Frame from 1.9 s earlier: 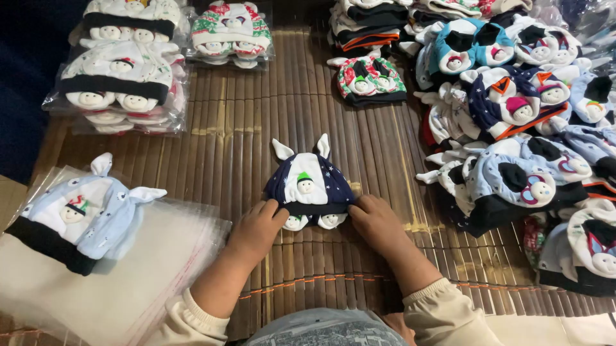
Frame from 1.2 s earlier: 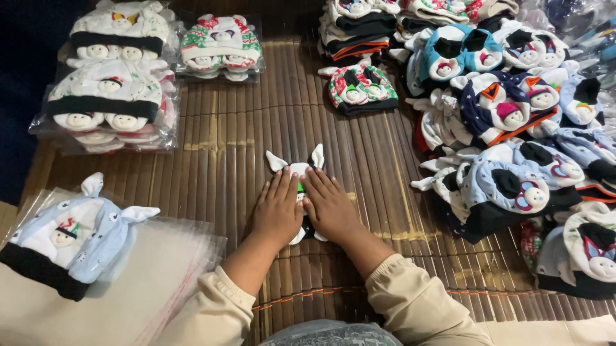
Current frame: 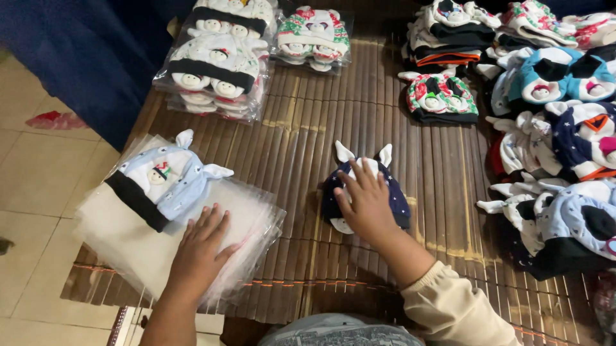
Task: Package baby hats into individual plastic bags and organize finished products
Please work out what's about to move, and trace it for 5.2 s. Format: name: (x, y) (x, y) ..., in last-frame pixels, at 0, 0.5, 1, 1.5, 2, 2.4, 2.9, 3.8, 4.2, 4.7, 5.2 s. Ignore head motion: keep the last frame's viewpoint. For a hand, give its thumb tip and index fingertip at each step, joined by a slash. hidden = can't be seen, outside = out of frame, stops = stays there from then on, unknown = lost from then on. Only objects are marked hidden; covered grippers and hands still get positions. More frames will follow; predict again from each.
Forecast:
navy star-print baby hat with booties: (366, 195) (366, 195) (366, 195) (366, 195) (366, 195) (366, 195) (367, 197) (395, 196) (399, 192) (392, 187) (396, 184)
clear plastic bag: (214, 238) (219, 241) (228, 237) (265, 229) (299, 212) (307, 203) (311, 198) stops
left hand: (237, 248)/(228, 215) (231, 224)/(234, 203) (229, 212)/(232, 188) (236, 204)/(223, 184) (291, 205)/(274, 183) (297, 195)/(278, 167) (323, 205)/(300, 175) (351, 228)/(374, 200) (368, 210)/(379, 199) (372, 213)/(368, 216) (363, 235)/(370, 207)
right hand: (337, 193)/(342, 174) (265, 239)/(262, 203) (260, 226)/(248, 211) (323, 207)/(307, 204) (360, 202)/(355, 178) (378, 203)/(401, 201) (390, 204)/(403, 195) (405, 207)/(431, 192) (411, 202)/(430, 185) (380, 222)/(376, 200) (388, 218)/(380, 199)

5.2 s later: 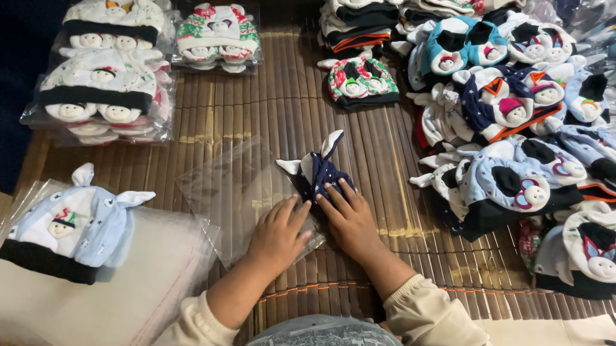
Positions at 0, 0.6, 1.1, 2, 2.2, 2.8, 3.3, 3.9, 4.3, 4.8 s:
navy star-print baby hat with booties: (321, 179) (321, 180) (357, 173) (331, 233) (323, 245) (313, 256) (328, 210) (335, 207) (334, 210) (329, 211)
clear plastic bag: (248, 202) (253, 198) (249, 166) (262, 159) (265, 159) (263, 158) (266, 159) (270, 155) stops
left hand: (309, 232)/(309, 202) (271, 267)/(268, 251) (272, 218)/(271, 211) (274, 200)/(267, 199) (278, 204)/(275, 191) (286, 209)/(286, 196) (286, 202)/(289, 196) (298, 211)/(290, 193) (290, 203)/(290, 189) (282, 191)/(286, 190)
right hand: (327, 211)/(315, 194) (328, 214)/(321, 194) (371, 202)/(375, 174) (368, 257)/(347, 225) (364, 267)/(339, 236) (368, 277)/(335, 249) (354, 230)/(351, 200) (354, 213)/(362, 189) (353, 215)/(361, 192) (337, 228)/(349, 202)

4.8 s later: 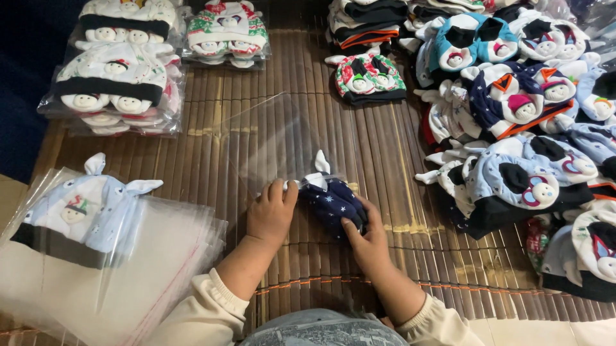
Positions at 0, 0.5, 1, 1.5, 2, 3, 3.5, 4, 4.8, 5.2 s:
navy star-print baby hat with booties: (332, 203) (321, 200) (304, 177) (294, 162) (288, 161) (288, 165) (282, 159) stops
clear plastic bag: (279, 149) (285, 154) (299, 167) (296, 170) (293, 168) (291, 170) (289, 169) (287, 169) (289, 173) (290, 174)
left hand: (286, 184)/(290, 183) (309, 197)/(313, 175) (326, 210)/(333, 184) (329, 214)/(335, 187) (328, 214)/(334, 188) (332, 219)/(338, 197) (332, 218)/(337, 196) (329, 219)/(335, 197) (268, 201)/(257, 178) (253, 191)/(236, 171)
right hand: (340, 222)/(353, 197) (325, 231)/(335, 204) (316, 214)/(327, 177) (303, 184)/(309, 157) (295, 190)/(309, 150) (292, 215)/(283, 186) (284, 208)/(277, 180) (278, 207)/(268, 184) (350, 248)/(342, 234) (332, 163)/(335, 165)

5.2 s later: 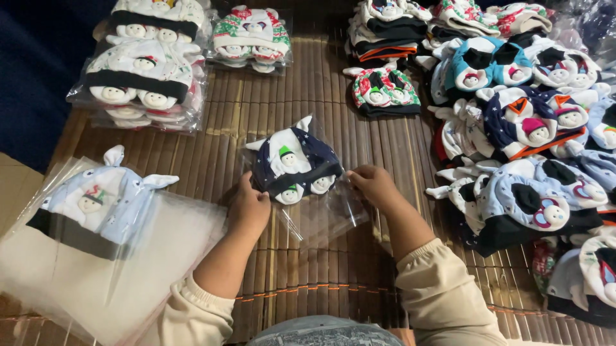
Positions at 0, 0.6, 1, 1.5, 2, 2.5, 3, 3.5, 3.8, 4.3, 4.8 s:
navy star-print baby hat with booties: (295, 165) (304, 174) (304, 175) (304, 175) (304, 175) (304, 175) (306, 175) (307, 178) (308, 180) (310, 175) (317, 171)
clear plastic bag: (303, 183) (308, 197) (305, 196) (305, 196) (305, 196) (305, 196) (309, 197) (309, 200) (310, 201) (312, 188) (318, 174)
left hand: (266, 196)/(251, 176) (266, 187)/(258, 163) (300, 175)/(301, 144) (299, 175)/(300, 144) (297, 176)/(300, 145) (264, 162)/(261, 144) (266, 222)/(260, 226) (268, 224)/(259, 219) (266, 227)/(265, 222) (267, 212)/(266, 208) (270, 199)/(270, 196)
right hand: (346, 176)/(349, 177) (358, 187)/(365, 188) (302, 170)/(306, 143) (301, 173)/(307, 143) (299, 174)/(307, 145) (354, 162)/(361, 150) (357, 218)/(360, 219) (357, 221)/(358, 219) (356, 223)/(356, 219) (362, 210)/(361, 208) (369, 207)/(369, 202)

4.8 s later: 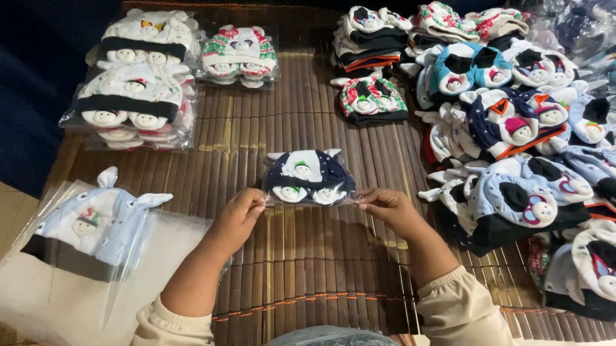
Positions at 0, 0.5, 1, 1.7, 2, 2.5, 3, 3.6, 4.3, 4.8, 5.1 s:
navy star-print baby hat with booties: (307, 177) (308, 184) (312, 187) (315, 188) (313, 191) (309, 194) stops
clear plastic bag: (308, 180) (309, 186) (313, 189) (315, 189) (314, 192) (310, 195) stops
left hand: (262, 208)/(262, 204) (267, 223)/(268, 222) (271, 236)/(271, 227) (268, 215)/(260, 195) (268, 222)/(268, 198) (269, 229)/(275, 209) (307, 184)/(302, 159) stops
right hand: (360, 209)/(360, 204) (354, 224)/(357, 221) (359, 215)/(364, 215) (359, 219)/(365, 218) (359, 220)/(363, 219) (357, 224)/(362, 219) (314, 181)/(320, 161) (313, 182)/(314, 159) (314, 183)/(314, 159) stops

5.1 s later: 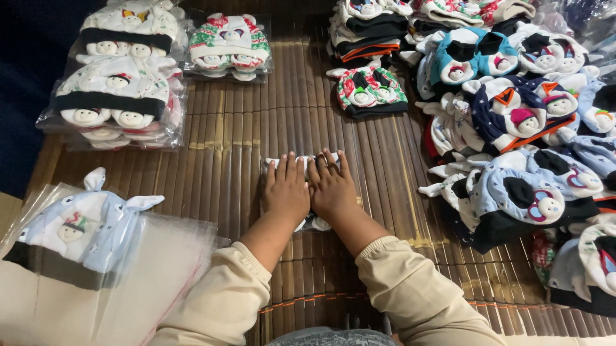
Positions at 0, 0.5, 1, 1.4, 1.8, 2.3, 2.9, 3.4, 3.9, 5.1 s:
navy star-print baby hat with booties: (307, 191) (307, 191) (307, 191) (307, 191) (307, 191) (307, 191) (303, 198) (307, 207) (309, 195) (249, 36)
clear plastic bag: (307, 192) (307, 192) (307, 192) (307, 192) (307, 192) (307, 192) (305, 198) (308, 207) (310, 195) (249, 37)
left hand: (306, 184)/(300, 160) (305, 185)/(298, 160) (294, 181)/(288, 156) (305, 195)/(303, 166) (306, 203)/(302, 172) (270, 191)/(263, 179) (262, 203)/(285, 217) (285, 212)/(283, 205) (280, 204)/(283, 194) (214, 42)/(207, 23)
right hand: (309, 184)/(311, 159) (312, 182)/(311, 159) (320, 177)/(318, 155) (314, 194)/(313, 165) (311, 201)/(308, 174) (299, 238)/(298, 192) (309, 235)/(297, 208) (307, 259)/(299, 226) (352, 197)/(344, 199) (355, 184)/(346, 177)

